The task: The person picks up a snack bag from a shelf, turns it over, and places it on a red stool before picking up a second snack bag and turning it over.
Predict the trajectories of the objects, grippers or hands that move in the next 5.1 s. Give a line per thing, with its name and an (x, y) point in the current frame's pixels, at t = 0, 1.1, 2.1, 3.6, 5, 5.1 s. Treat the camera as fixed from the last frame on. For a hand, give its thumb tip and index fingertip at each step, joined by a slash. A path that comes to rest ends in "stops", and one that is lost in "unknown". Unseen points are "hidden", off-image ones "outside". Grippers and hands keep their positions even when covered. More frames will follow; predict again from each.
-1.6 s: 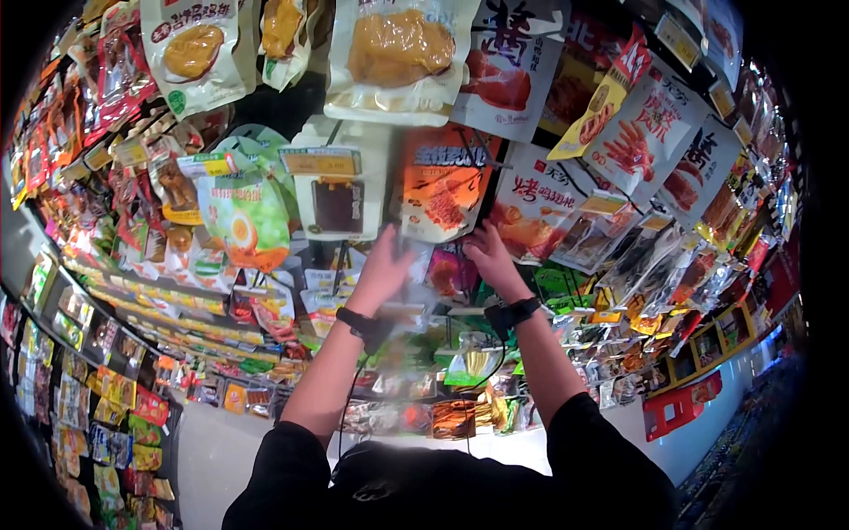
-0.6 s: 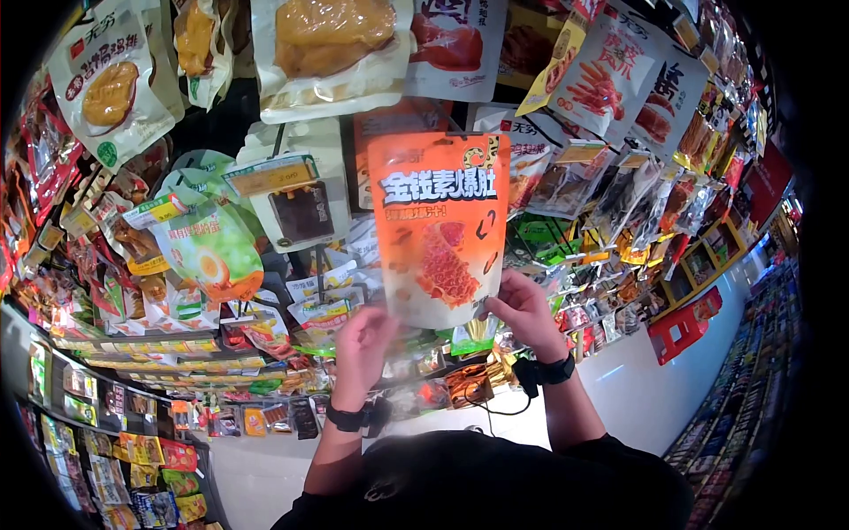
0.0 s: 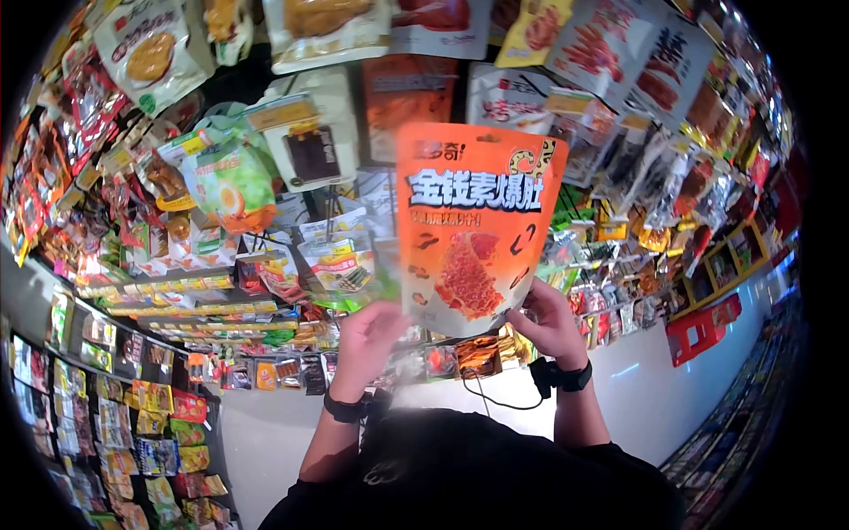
orange snack bag: (475, 228) (609, 506) (657, 487) (706, 484) (731, 441) (732, 440)
left hand: (406, 319)/(403, 314) (591, 433)/(598, 425) (671, 430)/(677, 427) (718, 467)/(718, 466) (732, 424)/(730, 429) (733, 425)/(729, 428)
right hand: (512, 311)/(505, 280) (645, 463)/(654, 447) (681, 477)/(689, 470) (716, 486)/(715, 480) (732, 452)/(731, 447) (733, 450)/(733, 447)

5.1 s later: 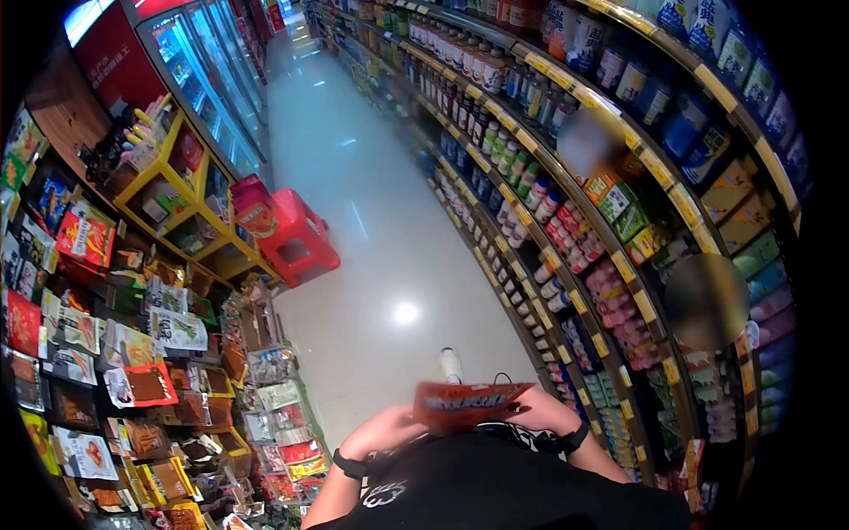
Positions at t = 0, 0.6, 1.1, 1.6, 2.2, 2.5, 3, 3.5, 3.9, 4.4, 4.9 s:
orange snack bag: (468, 404) (460, 273) (404, 245) (348, 203) (355, 164) (361, 133) (331, 126) (300, 133) (284, 137) (274, 163) (277, 177)
left hand: (426, 426)/(434, 413) (431, 289)/(431, 285) (380, 263)/(381, 262) (327, 222)/(334, 219) (332, 174)/(336, 174) (338, 149)/(341, 148) (315, 136)/(315, 143) (289, 147)/(291, 156) (276, 156)/(277, 159) (269, 173)/(267, 172) (279, 183)/(271, 185)
right hand: (496, 414)/(487, 401) (502, 276)/(492, 268) (439, 233)/(432, 233) (374, 184)/(374, 188) (378, 150)/(376, 152) (380, 119)/(376, 122) (348, 113)/(346, 116) (310, 118)/(312, 120) (288, 123)/(287, 126) (280, 149)/(278, 153) (278, 169)/(274, 176)

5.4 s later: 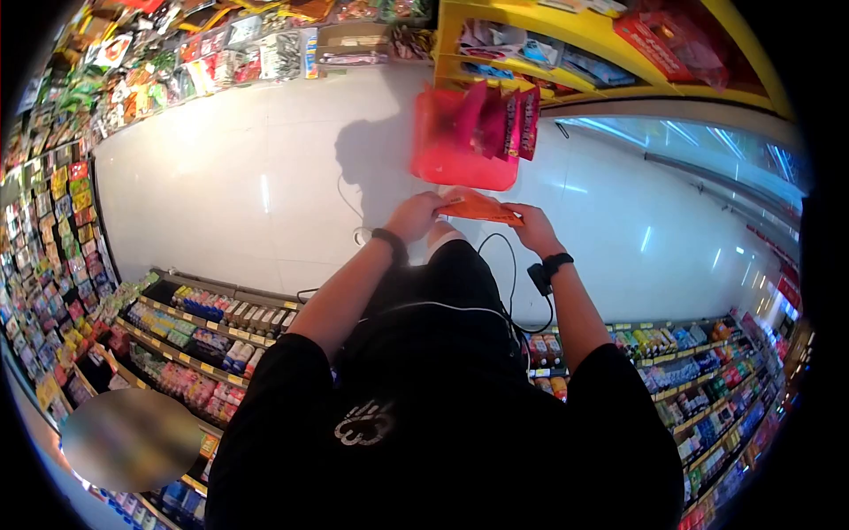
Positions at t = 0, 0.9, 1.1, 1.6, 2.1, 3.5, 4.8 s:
orange snack bag: (476, 208) (244, 347) (204, 386) (170, 375) (110, 307) (80, 309) (56, 257)
left hand: (438, 206)/(447, 199) (226, 348)/(227, 342) (206, 389)/(199, 381) (176, 384)/(170, 375) (122, 328)/(120, 320) (94, 320)/(93, 315) (61, 274)/(63, 269)
right hand: (511, 217)/(502, 201) (251, 343)/(249, 335) (197, 380)/(197, 375) (163, 363)/(157, 359) (107, 293)/(105, 291) (71, 302)/(73, 302) (51, 247)/(53, 244)

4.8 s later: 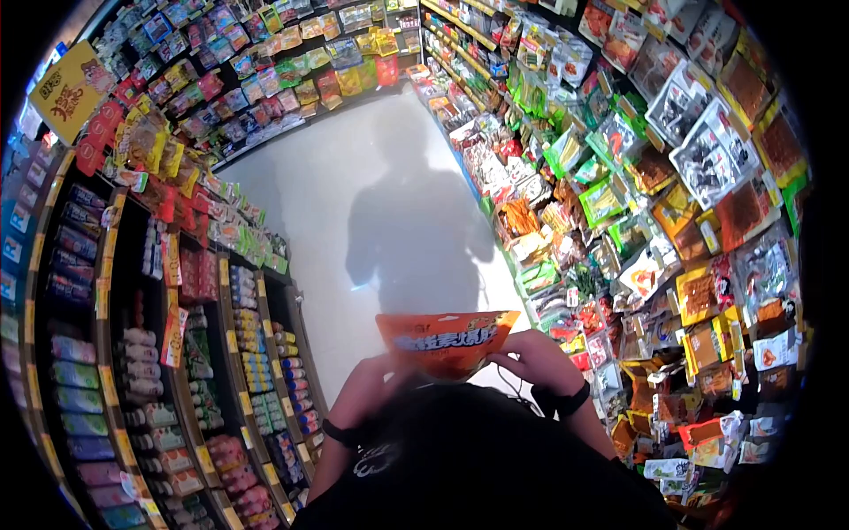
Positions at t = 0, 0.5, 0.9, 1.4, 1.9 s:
orange snack bag: (447, 343) (378, 229) (381, 186) (404, 124) (502, 81)
left hand: (408, 367)/(414, 361) (347, 249)/(352, 243) (349, 204)/(354, 205) (383, 141)/(383, 148) (469, 89)/(471, 95)
right hand: (493, 355)/(490, 350) (421, 231)/(418, 228) (418, 191)/(420, 192) (444, 127)/(445, 131) (525, 96)/(526, 101)

